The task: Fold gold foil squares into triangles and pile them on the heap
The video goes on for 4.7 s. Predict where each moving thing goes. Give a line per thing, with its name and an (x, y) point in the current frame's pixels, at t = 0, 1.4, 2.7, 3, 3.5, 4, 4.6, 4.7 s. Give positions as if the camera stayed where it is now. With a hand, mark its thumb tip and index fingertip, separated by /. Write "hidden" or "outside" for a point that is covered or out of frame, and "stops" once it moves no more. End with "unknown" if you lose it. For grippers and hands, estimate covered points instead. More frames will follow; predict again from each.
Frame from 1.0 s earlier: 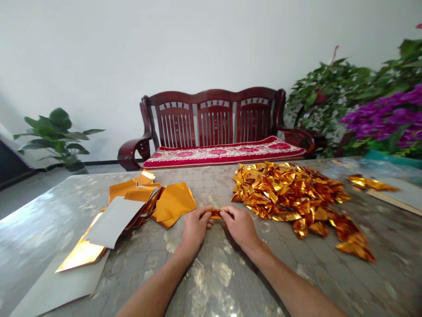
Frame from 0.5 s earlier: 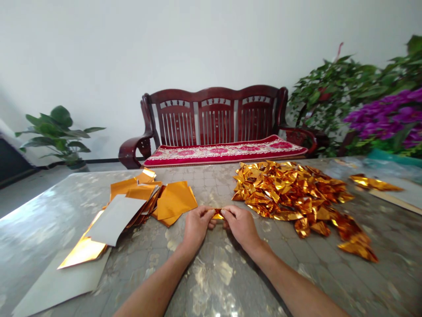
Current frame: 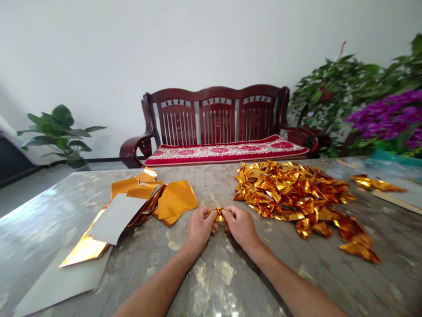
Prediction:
left hand: (218, 210)/(216, 216) (217, 219)/(215, 227) (212, 208)/(216, 216) (211, 207)/(215, 217) (213, 208)/(216, 215) (216, 209)/(215, 223) (220, 214)/(222, 221) (217, 214)/(220, 214)
right hand: (224, 209)/(222, 217) (221, 217)/(220, 223) (226, 205)/(219, 213) (232, 202)/(224, 208) (229, 204)/(223, 204) (228, 204)/(222, 201) (225, 209)/(220, 205) (224, 211)/(219, 207)

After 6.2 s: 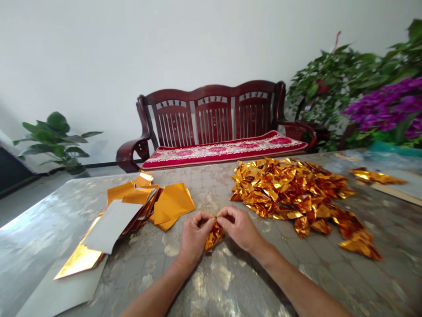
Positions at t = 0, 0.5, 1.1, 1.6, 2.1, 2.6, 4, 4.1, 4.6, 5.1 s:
folded gold foil piece: (214, 235) (218, 236) (218, 236) (213, 226) (212, 213) (210, 210) (216, 212) stops
left hand: (214, 219)/(214, 222) (213, 220)/(213, 225) (212, 218)/(211, 223) (209, 212)/(213, 216) (208, 216)/(211, 216) (211, 214)/(204, 213) (213, 216)/(214, 219) (214, 217)/(214, 221) (214, 218)/(215, 221) (211, 218)/(213, 220)
right hand: (219, 219)/(218, 222) (222, 221)/(221, 224) (223, 225)/(218, 222) (219, 227)/(216, 223) (223, 218)/(219, 207) (231, 223)/(222, 213) (220, 214)/(219, 215) stops

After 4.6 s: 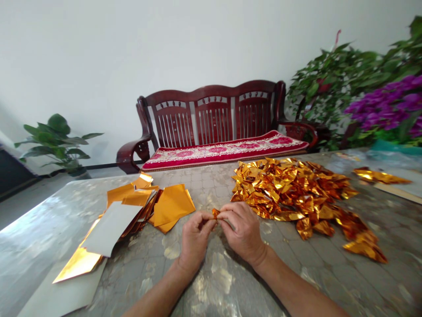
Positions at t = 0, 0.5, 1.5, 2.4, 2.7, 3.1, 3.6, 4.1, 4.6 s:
folded gold foil piece: (216, 213) (214, 211) (221, 204) (220, 219) (219, 218) (221, 214) (217, 218) stops
left hand: (214, 220)/(215, 223) (211, 220)/(213, 222) (216, 218)/(215, 224) (204, 220)/(206, 225) (207, 219)/(209, 224) (212, 217)/(216, 215) (211, 216)/(216, 213) (211, 213)/(216, 213) (213, 214)/(217, 219)
right hand: (220, 216)/(219, 218) (221, 216)/(219, 219) (219, 213)/(231, 210) (228, 208)/(225, 201) (225, 218)/(221, 211) (229, 213)/(220, 213) (226, 214)/(219, 210) (223, 212)/(217, 213) (221, 214)/(217, 218)

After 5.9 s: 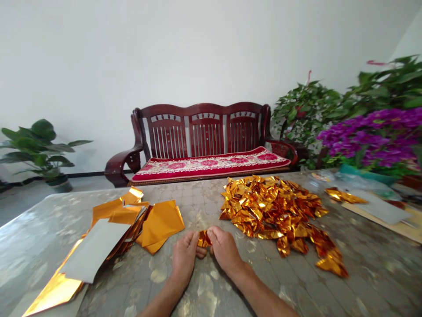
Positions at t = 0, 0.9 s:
left hand: (200, 231)/(202, 237) (217, 228)/(222, 226)
right hand: (211, 230)/(206, 240) (284, 202)/(282, 202)

